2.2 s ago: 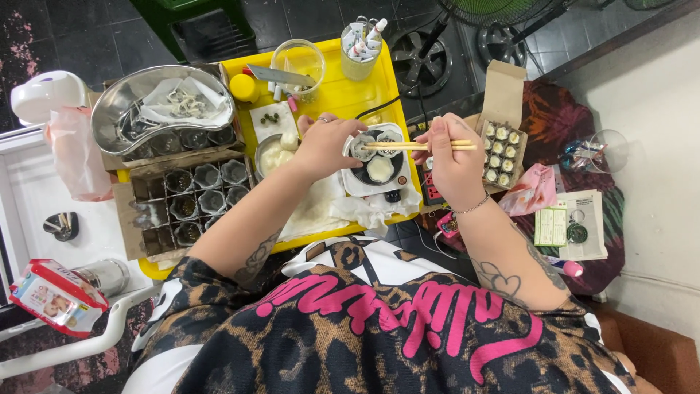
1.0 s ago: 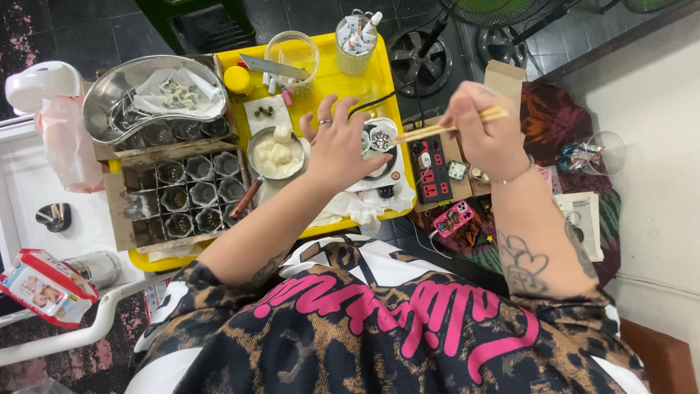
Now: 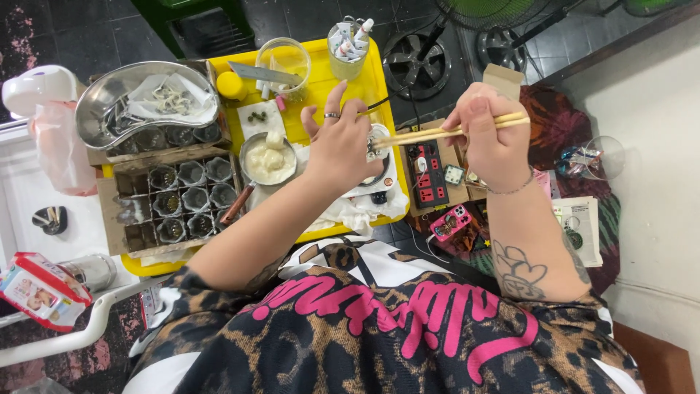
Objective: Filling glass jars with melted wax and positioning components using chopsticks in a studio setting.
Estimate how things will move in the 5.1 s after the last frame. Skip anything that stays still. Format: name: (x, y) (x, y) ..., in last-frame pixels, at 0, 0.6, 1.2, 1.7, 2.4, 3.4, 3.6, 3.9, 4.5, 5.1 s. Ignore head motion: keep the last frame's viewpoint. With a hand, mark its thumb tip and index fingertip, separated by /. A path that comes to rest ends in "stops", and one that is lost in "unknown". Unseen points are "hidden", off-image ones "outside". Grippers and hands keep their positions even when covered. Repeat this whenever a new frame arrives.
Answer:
pair of wooden chopsticks: (451, 131) (355, 193) (358, 194) (348, 173) (356, 184) (372, 194) (364, 200) (346, 213) (371, 199) (370, 188)
small faceted glass jar with metal pieces: (371, 146) (324, 198) (328, 199) (332, 195) (331, 195) stops
left hand: (376, 165)/(360, 136) (327, 219)/(323, 197) (343, 224)/(312, 200) (344, 206)/(320, 194) (341, 203)/(321, 190) (333, 209)/(319, 189) stops
right hand: (477, 96)/(461, 128) (344, 183)/(359, 193) (352, 184)/(366, 195) (336, 158)/(351, 172) (343, 177)/(356, 185) (376, 183)/(375, 196) (364, 203)/(369, 203) (340, 228)/(352, 228) (374, 193)/(377, 202) (372, 170)/(371, 184)

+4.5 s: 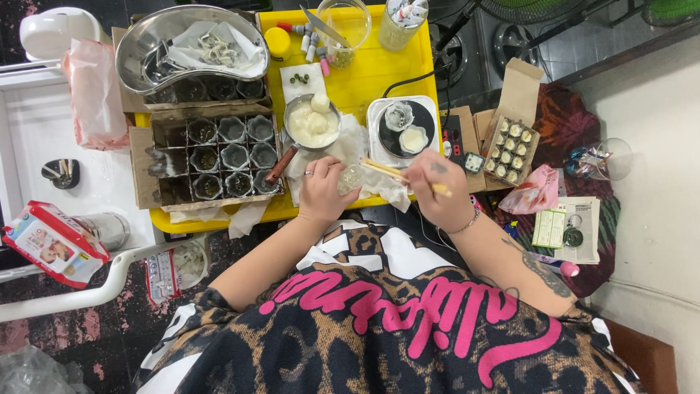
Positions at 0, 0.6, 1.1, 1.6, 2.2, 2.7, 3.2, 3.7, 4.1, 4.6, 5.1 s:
pair of wooden chopsticks: (405, 176) (400, 166) (399, 167) (394, 169) (389, 185) (387, 176) (384, 191) (394, 184) (388, 184) (391, 186) (387, 181)
right hand: (410, 170)/(409, 180) (405, 147)/(401, 162) (416, 143)/(405, 161) (407, 150)/(399, 167) (382, 196)/(391, 191) (379, 173)/(391, 179) (371, 202)/(384, 199) (386, 186)/(399, 189) (379, 185)/(394, 188) (383, 189)/(396, 189) (379, 181)/(389, 184)

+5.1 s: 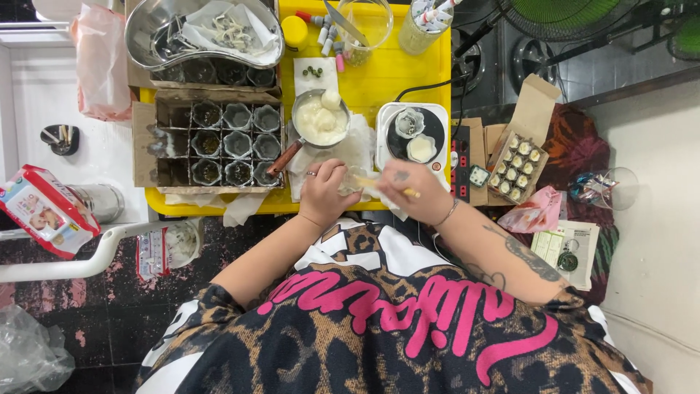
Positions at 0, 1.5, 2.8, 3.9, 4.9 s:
pair of wooden chopsticks: (386, 186) (388, 193) (391, 174) (400, 180) (392, 175)
right hand: (378, 185)/(388, 189) (382, 195)/(397, 195) (386, 164)/(391, 178) (405, 173)/(401, 182) (392, 167)/(394, 176)

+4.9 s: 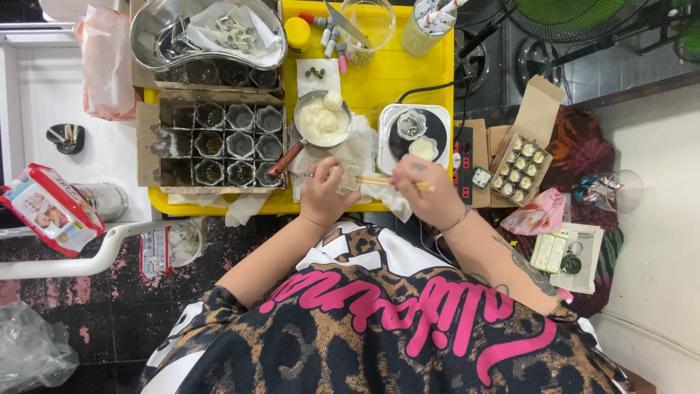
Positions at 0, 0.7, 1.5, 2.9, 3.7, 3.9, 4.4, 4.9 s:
pair of wooden chopsticks: (394, 183) (393, 175) (436, 178) (467, 137) (467, 134) (475, 137) (425, 134) (425, 140)
small faceted glass jar with metal pieces: (349, 177) (351, 174) (361, 175) (412, 123) stops
left hand: (355, 190)/(342, 174) (357, 187)/(341, 168) (363, 187)/(353, 160) (387, 134)/(411, 119) (385, 153)/(365, 118) (371, 146)/(360, 112) (368, 145)/(373, 115) (370, 148)/(373, 118)
right hand: (394, 175)/(396, 184) (383, 172)/(393, 181) (459, 169)/(442, 182) (484, 118)/(468, 136) (488, 114)/(469, 137) (508, 120)/(481, 140) (423, 122)/(420, 135) (424, 132)/(422, 142)

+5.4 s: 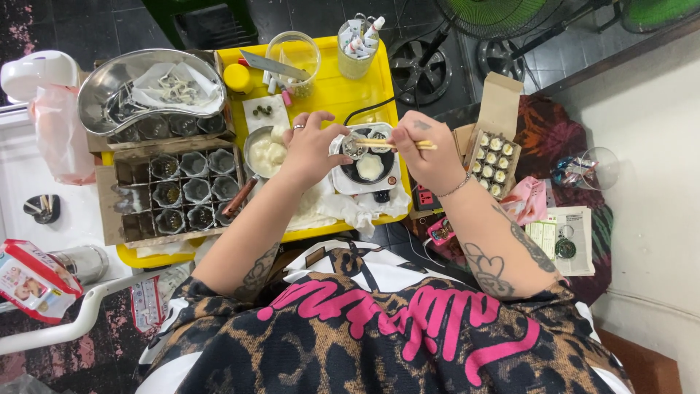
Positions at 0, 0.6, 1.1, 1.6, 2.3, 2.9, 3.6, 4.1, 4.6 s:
pair of wooden chopsticks: (395, 143) (391, 152) (397, 143) (396, 140) (417, 149) (442, 163) (454, 163) (477, 166) (382, 186)
small faceted glass jar with white wax: (370, 166) (370, 166) (370, 166) (370, 166) (370, 166) (370, 166) (376, 169) (371, 176) (302, 204)
left hand: (348, 165)/(346, 136) (351, 167)/(347, 137) (350, 169)/(347, 139) (351, 169)/(347, 141) (367, 186)/(352, 146) (364, 189)/(360, 155) (358, 189)/(362, 161) (360, 197)/(362, 168) (316, 217)/(304, 193)
right hand: (393, 130)/(394, 141) (389, 143)/(389, 154) (398, 125)/(398, 141) (392, 119)/(392, 138) (430, 128)/(421, 150) (467, 142)/(445, 160) (497, 145)/(478, 166) (534, 145)/(510, 171) (399, 165)/(390, 184)

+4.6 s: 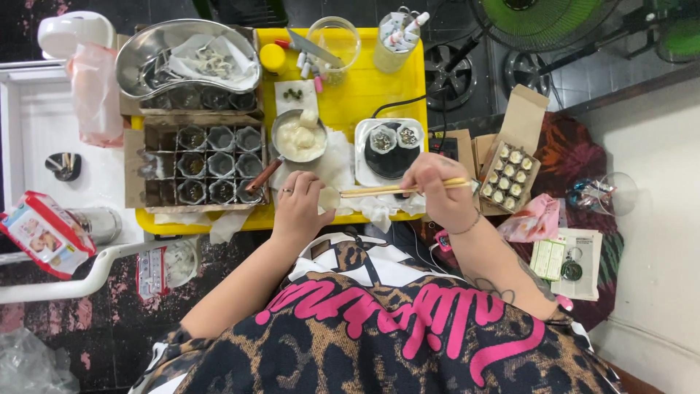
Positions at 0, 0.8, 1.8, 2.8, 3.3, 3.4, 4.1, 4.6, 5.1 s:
pair of wooden chopsticks: (405, 188) (358, 183) (334, 202) (382, 217) (480, 274) (481, 282) (454, 309) (485, 341) (465, 326)
small faceted glass jar with white wax: (327, 198) (320, 189) (314, 192) (349, 205) (423, 223) (431, 225) (454, 253) stops
left hand: (331, 212)/(321, 187) (331, 203)/(320, 178) (324, 202)/(318, 181) (341, 212)/(342, 190) (397, 231)/(407, 204) (401, 233)/(415, 208) (415, 258)/(439, 238) (414, 265)/(436, 243) (416, 267)/(434, 247)
right hand: (426, 169)/(412, 188) (360, 163)/(362, 184) (317, 200)/(329, 202) (375, 205)/(374, 205) (494, 267)/(478, 281) (496, 278)/(478, 284) (430, 305)/(443, 313) (496, 352)/(478, 357) (458, 324)/(458, 330)

